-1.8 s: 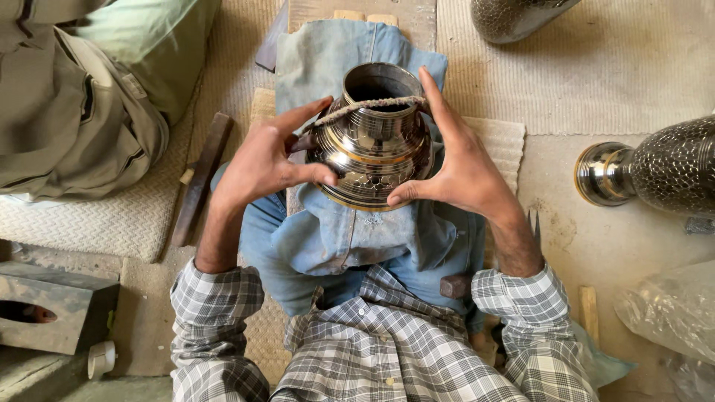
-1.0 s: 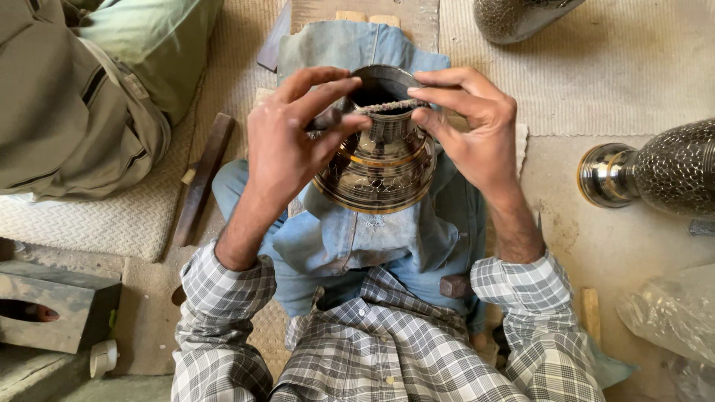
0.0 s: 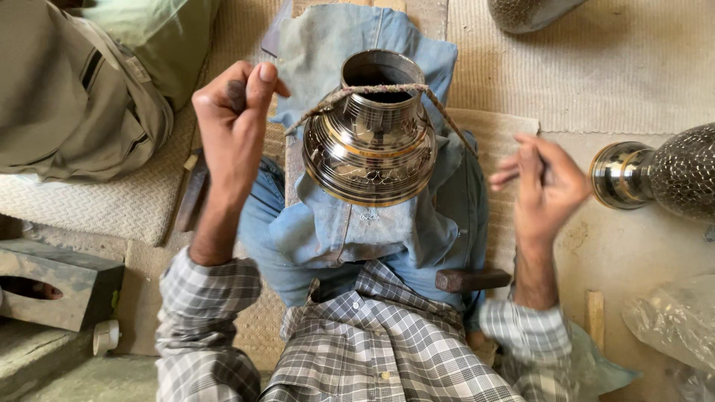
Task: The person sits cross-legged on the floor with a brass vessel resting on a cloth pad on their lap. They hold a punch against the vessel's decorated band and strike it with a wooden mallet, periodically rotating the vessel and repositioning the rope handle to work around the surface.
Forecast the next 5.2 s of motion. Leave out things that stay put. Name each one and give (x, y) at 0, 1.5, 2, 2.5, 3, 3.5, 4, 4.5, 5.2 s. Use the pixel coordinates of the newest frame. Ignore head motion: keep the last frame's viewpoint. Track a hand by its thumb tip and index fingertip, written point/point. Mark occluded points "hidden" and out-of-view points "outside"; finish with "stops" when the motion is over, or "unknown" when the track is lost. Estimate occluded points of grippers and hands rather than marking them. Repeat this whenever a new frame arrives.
metal punch with red band: (236, 92) (491, 112) (486, 135) (483, 142) (482, 143) (482, 139) (481, 144) (482, 142) (472, 151)
dark wooden mallet stick: (473, 279) (550, 199) (579, 201) (585, 226) (581, 241) (578, 238) (529, 174) (550, 182) (554, 190)
left hand: (269, 65)/(279, 95) (465, 127)/(515, 88) (464, 133)/(508, 117) (455, 130)/(506, 122) (456, 128)/(509, 124) (444, 135)/(475, 115) (452, 139)/(505, 132) (447, 133)/(510, 125) (449, 150)/(506, 141)
right hand: (523, 142)/(517, 132) (479, 259)/(508, 240) (486, 245)/(551, 208) (507, 242)/(587, 227) (521, 238)/(604, 240) (523, 230)/(608, 236) (489, 212)/(557, 192) (488, 215)/(568, 193) (487, 217)/(554, 196)

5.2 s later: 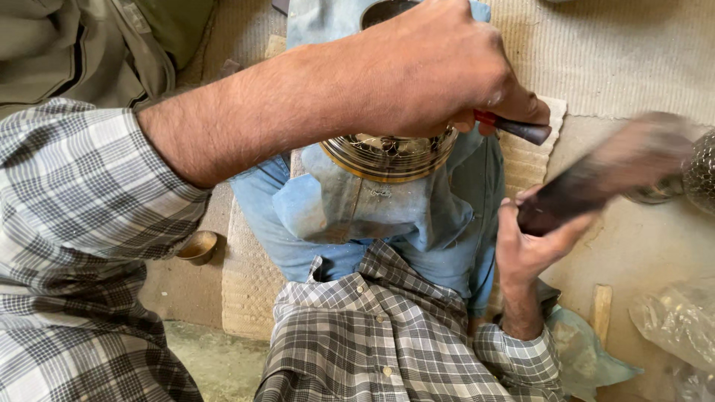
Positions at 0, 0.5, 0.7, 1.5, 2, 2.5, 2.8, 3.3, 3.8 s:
metal punch with red band: (511, 126) (483, 135) (470, 140) (460, 143) (477, 128) (477, 131) (485, 109) (499, 72) (513, 35)
dark wooden mallet stick: (598, 176) (562, 180) (554, 183) (624, 271) (626, 250) (644, 246) (641, 215) (542, 151) (661, 97)
left hand: (483, 123)/(553, 115) (457, 140)/(523, 128) (447, 152)/(511, 143) (430, 150)/(503, 148) (440, 131)/(515, 112) (432, 129)/(498, 112) (462, 168)/(538, 185) (518, 131)/(608, 103) (488, 58)/outside
right hand: (508, 203)/(589, 184) (518, 200)/(613, 200) (525, 201)/(610, 215) (565, 207)/(598, 213) (562, 200)/(612, 206) (547, 197)/(617, 183) (524, 204)/(627, 187) (493, 212)/(509, 199) (565, 176)/(614, 150)

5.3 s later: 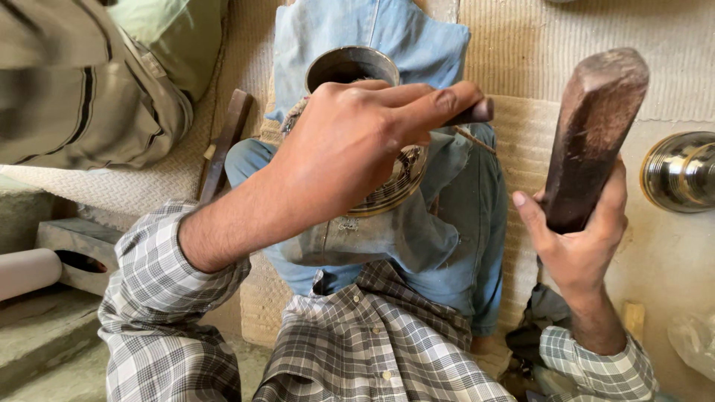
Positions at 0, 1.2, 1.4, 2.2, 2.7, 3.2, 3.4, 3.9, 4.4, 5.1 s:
metal punch with red band: (467, 114) (400, 127) (384, 124) (428, 123) (466, 150) (470, 143) (469, 157) (448, 142) (372, 136) (423, 133)
dark wooden mallet stick: (589, 143) (523, 108) (515, 106) (548, 118) (631, 205) (596, 169) (609, 228) (620, 157) (528, 121) (612, 136)
left hand: (386, 116)/(483, 79) (399, 128)/(415, 87) (385, 130)/(383, 95) (398, 135)/(429, 100) (402, 149)/(467, 128) (403, 133)/(477, 106) (403, 135)/(484, 123) (377, 151)/(442, 119) (373, 137)/(373, 107) (397, 140)/(422, 99)
right hand: (526, 200)/(609, 155) (576, 171)/(625, 105) (584, 160)/(600, 75) (586, 186)/(619, 134) (554, 211)/(648, 192) (531, 210)/(617, 186) (550, 226)/(666, 225) (548, 192)/(594, 161) (584, 180)/(590, 134) (617, 192)/(619, 137)

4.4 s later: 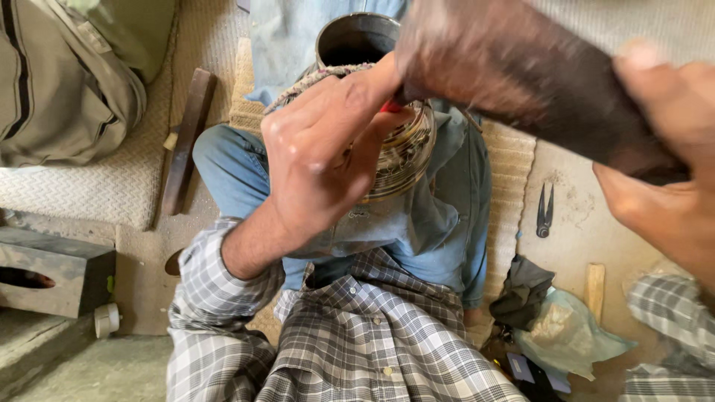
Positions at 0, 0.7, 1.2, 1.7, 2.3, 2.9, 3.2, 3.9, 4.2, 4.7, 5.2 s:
metal punch with red band: (397, 103) (458, 96) (482, 148) (479, 127) (468, 139) (387, 92) (394, 89) (444, 142) (439, 167) (422, 123) (333, 93)
dark wooden mallet stick: (536, 89) (621, 101) (628, 212) (604, 163) (626, 173) (595, 68) (609, 56) (626, 177) (647, 231) (667, 167) (501, 55)
left hand: (393, 105)/(406, 66) (421, 107)/(466, 55) (395, 128)/(495, 116) (422, 120)/(501, 90) (398, 120)/(479, 106) (367, 113)/(374, 66) (374, 113)/(380, 67) (397, 146)/(454, 113) (378, 146)/(460, 148) (349, 136)/(415, 84) (350, 101)/(326, 42)
right hand: (591, 148)/(603, 99) (619, 159)/(637, 100) (560, 193)/(646, 171) (540, 194)/(628, 167) (553, 185)/(620, 162) (639, 135)/(636, 138) (610, 163)/(628, 150) (559, 197)/(649, 172) (611, 209)/(634, 219) (598, 178)/(630, 175) (600, 120)/(577, 77)

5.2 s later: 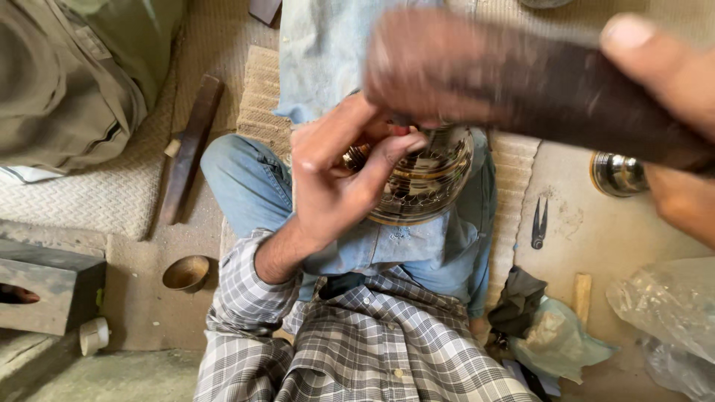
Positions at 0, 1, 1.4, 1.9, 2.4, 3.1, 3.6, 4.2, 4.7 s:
metal punch with red band: (400, 126) hidden hidden hidden hidden (546, 152) hidden hidden hidden
dark wooden mallet stick: (536, 89) (556, 146) (531, 174) (559, 172) (589, 152) (684, 191) (562, 145) (551, 154) (540, 175)
left hand: (413, 133)/(402, 80) (422, 149)/(425, 133) (429, 152)/(419, 123) (464, 170)/(463, 136) (474, 144)/(492, 127) (480, 149)/(553, 137) (433, 136)/(466, 116) (438, 150)/(401, 124) (430, 174)/(426, 125)
right hand: (627, 155)/(611, 116) (630, 190)/(644, 142) (641, 205)/(629, 178) (638, 206)/(643, 177) (651, 192)/(682, 153) (615, 193)/(677, 158) (633, 192)/(670, 144) (659, 201)/(637, 156) (652, 209)/(642, 167)

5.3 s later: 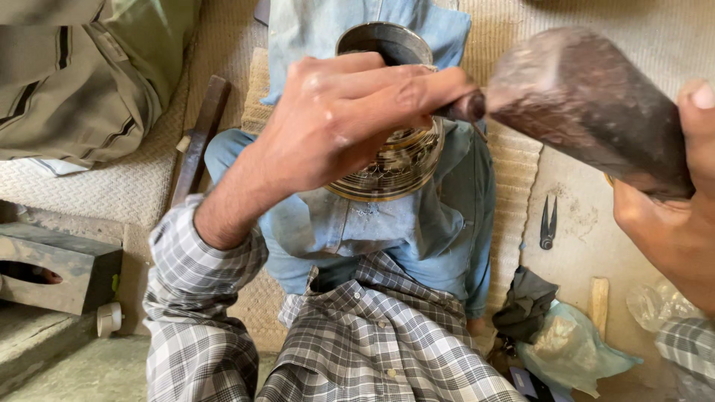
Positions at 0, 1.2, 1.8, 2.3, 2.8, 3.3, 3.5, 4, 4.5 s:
metal punch with red band: (458, 107) (373, 106) hidden hidden (444, 118) (324, 88) (285, 79) (202, 58) (243, 130)
dark wooden mallet stick: (598, 112) (578, 102) (524, 116) (546, 123) (674, 105) (602, 139) (611, 126) (605, 211) (478, 281)
left hand: (410, 110)/(454, 82) (364, 107)/(366, 79) (360, 116)/(316, 84) (364, 113)/(383, 78) (372, 115)/(434, 89) (370, 102)/(438, 59) (364, 117)/(397, 75) (237, 73)/(207, 34) (294, 148)/(268, 108)
right hand: (628, 174)/(680, 101) (637, 149)/(633, 118) (642, 145)/(624, 112) (655, 152)/(629, 121) (666, 154)/(668, 131) (654, 180)/(658, 160) (674, 162)/(674, 131) (556, 186)/(592, 163) (500, 282)/(481, 236)

